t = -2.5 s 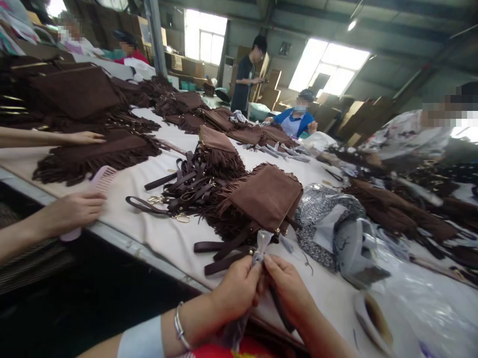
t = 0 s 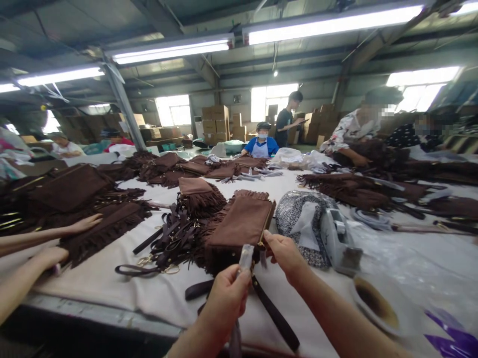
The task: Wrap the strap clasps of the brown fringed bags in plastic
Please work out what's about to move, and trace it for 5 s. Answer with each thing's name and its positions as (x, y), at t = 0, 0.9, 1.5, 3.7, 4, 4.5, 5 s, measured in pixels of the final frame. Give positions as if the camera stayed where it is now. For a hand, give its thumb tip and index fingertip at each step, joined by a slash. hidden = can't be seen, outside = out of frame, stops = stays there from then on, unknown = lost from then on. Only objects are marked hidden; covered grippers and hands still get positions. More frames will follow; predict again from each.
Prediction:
brown fringed bag with wrist strap: (240, 223) (244, 230) (245, 237) (250, 165) stops
clear plastic sleeve: (240, 291) (257, 302) (248, 346) hidden hidden hidden hidden
left hand: (250, 266)/(245, 283) (265, 300)/(265, 318) (264, 293)/(264, 299) (223, 254)/(223, 260) (223, 267)/(226, 264) (236, 271)/(239, 279) (257, 271)/(258, 279)
right hand: (264, 231)/(263, 249) (254, 278)/(257, 293) (262, 308)/(256, 314) (268, 284)/(267, 291) (261, 259)/(261, 257) (240, 288)/(237, 280) (269, 290)/(275, 308)

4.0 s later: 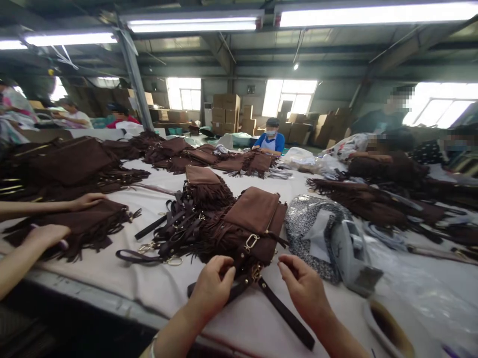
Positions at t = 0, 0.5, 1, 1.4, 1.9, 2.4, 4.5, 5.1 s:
brown fringed bag with wrist strap: (251, 213) (253, 216) (262, 213) (260, 209) (259, 208) (261, 209) hidden (257, 210)
clear plastic sleeve: hidden hidden hidden (320, 230) (318, 233) (309, 250) hidden (277, 296)
left hand: (233, 269)/(235, 265) (252, 279)/(252, 286) (272, 280)/(270, 287) (262, 276)/(261, 284) (264, 278)/(262, 285) (265, 281)/(259, 275) unknown
right hand: (277, 267)/(275, 264) (257, 299)/(250, 286) (283, 302)/(288, 322) (315, 255)/(316, 246) (316, 255)/(314, 248) (303, 277)/(292, 267) (316, 253)/(315, 242) (379, 328)/(383, 326)

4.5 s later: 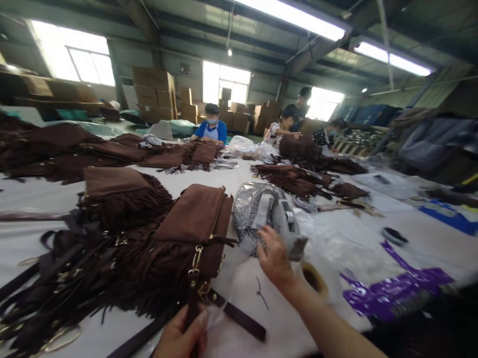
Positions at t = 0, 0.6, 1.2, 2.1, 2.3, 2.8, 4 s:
brown fringed bag with wrist strap: hidden (194, 221) (189, 233) (189, 233) (190, 231) (185, 233) (181, 232)
clear plastic sleeve: hidden (228, 321) (221, 340) outside outside (228, 344) (209, 317)
right hand: (263, 244)/(261, 234) (312, 291)/(314, 286) (227, 337)/(229, 350) outside outside (229, 333)/(229, 340) outside

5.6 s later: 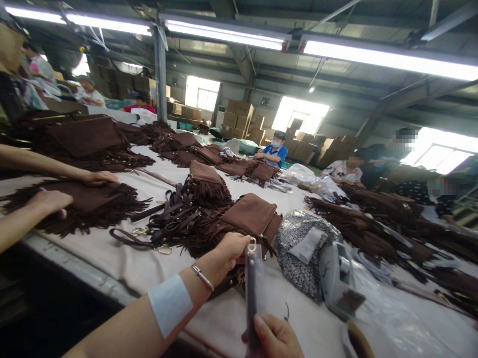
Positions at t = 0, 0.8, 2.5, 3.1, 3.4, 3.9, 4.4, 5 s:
clear plastic sleeve: (255, 286) (250, 277) (245, 253) (227, 293) (225, 297) (215, 308) (221, 304) (256, 310)
left hand: (254, 239)/(254, 243) (257, 244)/(257, 256) (256, 254)/(252, 263) (237, 250)/(247, 274) (242, 252)/(249, 274) (245, 258)/(244, 275) (251, 255)/(249, 267) (257, 258)/(259, 263)

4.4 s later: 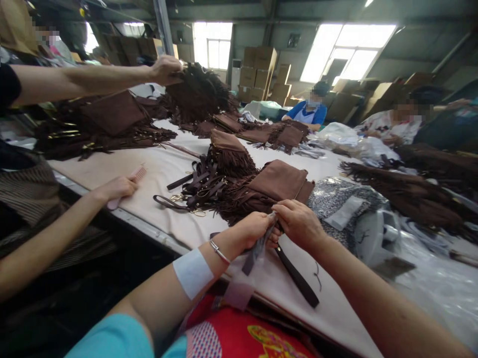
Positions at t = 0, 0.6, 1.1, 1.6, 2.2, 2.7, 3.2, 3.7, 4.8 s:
clear plastic sleeve: (254, 257) (288, 265) (285, 256) (276, 257) (274, 224) (263, 243) (251, 264) (254, 269) (279, 231)
left hand: (281, 218)/(280, 229) (287, 221)/(290, 226) (280, 199)/(286, 208) (279, 223)/(285, 232) (283, 224)/(278, 236) unknown
right hand: (278, 215)/(274, 214) (285, 253)/(282, 268) (282, 267)/(278, 280) (273, 271)/(266, 283) (279, 207)/(283, 215) (290, 209)/(288, 212) (272, 226)/(272, 229) (272, 231)/(274, 236) (407, 243)/(400, 251)

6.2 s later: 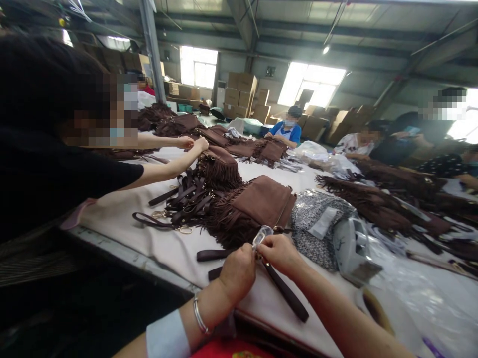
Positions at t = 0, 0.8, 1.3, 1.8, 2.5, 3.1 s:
clear plastic sleeve: (253, 251) (255, 248) (245, 290) (244, 296) (254, 304) (265, 305)
left hand: (251, 252)/(253, 258) (250, 256)/(256, 245) (258, 250)/(259, 257) (259, 252)/(256, 260) (263, 253)/(264, 270) (265, 263)/(268, 270)
right hand: (260, 246)/(261, 257) (259, 248)/(260, 257) (261, 256)/(258, 260) (266, 257)/(258, 260) (258, 257)/(257, 268) (273, 267)/(267, 265)

